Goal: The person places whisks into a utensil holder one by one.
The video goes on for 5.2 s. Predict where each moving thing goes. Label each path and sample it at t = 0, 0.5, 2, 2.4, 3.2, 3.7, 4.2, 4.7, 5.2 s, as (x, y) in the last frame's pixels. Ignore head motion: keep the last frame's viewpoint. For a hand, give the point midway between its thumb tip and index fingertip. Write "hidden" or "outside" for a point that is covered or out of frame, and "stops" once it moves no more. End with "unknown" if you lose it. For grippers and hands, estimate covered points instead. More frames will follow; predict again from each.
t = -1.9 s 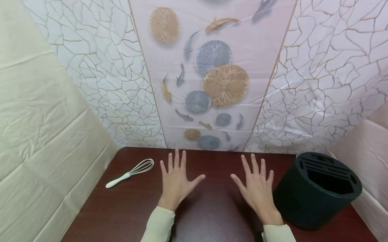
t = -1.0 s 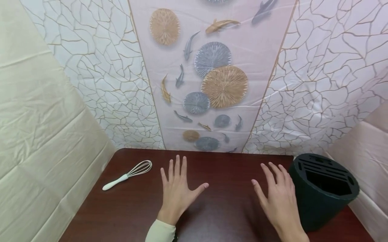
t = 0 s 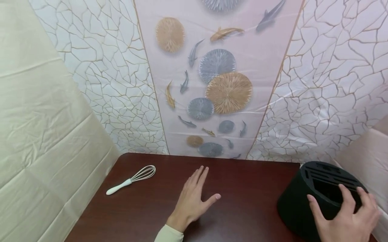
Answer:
dark green utensil holder: (320, 200) (319, 200) (303, 196) (294, 195) (282, 191) (278, 190) (263, 186) (245, 179) (232, 175)
left hand: (218, 179) (224, 177) (265, 190) (275, 188) (268, 184) (265, 184) (253, 179) (236, 173) (224, 169)
right hand: (331, 191) (347, 189) (325, 183) (314, 182) (303, 177) (299, 175) (282, 170) (261, 164) (246, 161)

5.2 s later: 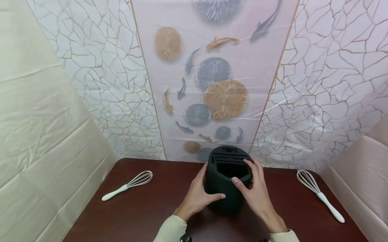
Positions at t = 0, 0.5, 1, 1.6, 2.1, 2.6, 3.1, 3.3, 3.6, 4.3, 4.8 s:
dark green utensil holder: (228, 180) (217, 176) stops
left hand: (220, 174) (210, 171) (208, 169) (207, 169) (197, 165) (173, 163) (145, 173) (143, 179) (140, 182) (138, 183) (140, 185)
right hand: (242, 166) (229, 162) stops

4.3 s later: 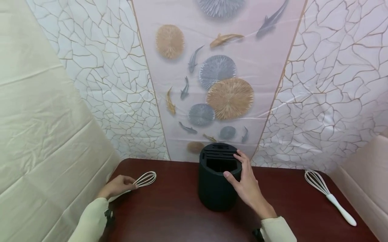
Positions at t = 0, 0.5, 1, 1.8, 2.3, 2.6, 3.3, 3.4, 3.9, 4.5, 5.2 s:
white whisk: (133, 186) (136, 191) (143, 191) (145, 191) (148, 188) (153, 184) (165, 172) (167, 169) (174, 159) (189, 147) (200, 140)
left hand: (142, 183) (143, 186) (148, 186) (150, 187) (152, 183) (157, 179) (167, 164) (168, 162) (174, 152) (186, 141) (198, 135)

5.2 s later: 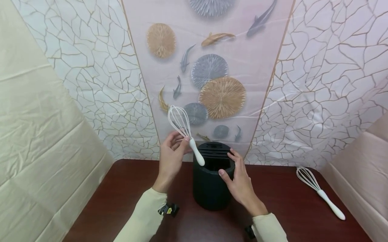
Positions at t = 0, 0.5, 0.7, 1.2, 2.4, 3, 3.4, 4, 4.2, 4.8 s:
white whisk: (191, 139) (196, 142) (198, 142) (201, 145) (203, 157) (206, 163) stops
left hand: (191, 134) (197, 137) (199, 137) (204, 140) (202, 138) (210, 145) (213, 150) (213, 153) (214, 155) (212, 152)

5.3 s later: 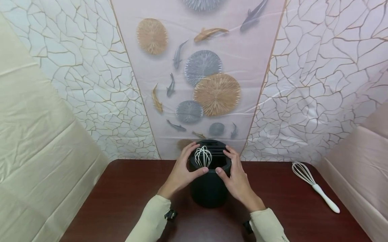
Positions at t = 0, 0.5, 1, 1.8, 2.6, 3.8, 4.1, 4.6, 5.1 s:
white whisk: (315, 186) (315, 186) (315, 186) (315, 186) (315, 186) (312, 186) (312, 185) (310, 184) (306, 180)
right hand: (223, 158) (223, 158) (225, 158) (269, 163) (315, 168) (313, 173) (312, 173) (309, 172) (308, 169)

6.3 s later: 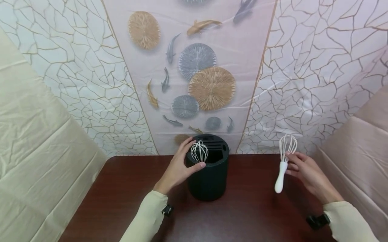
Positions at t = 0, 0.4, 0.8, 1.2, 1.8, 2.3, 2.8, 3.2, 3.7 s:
white whisk: (284, 163) (276, 158) (271, 156) (266, 152) (259, 140) (246, 135) (234, 134) (228, 137) (224, 141)
right hand: (287, 154) (280, 145) (277, 142) (274, 137) (270, 124) (260, 118) (250, 116) (241, 120) (236, 126)

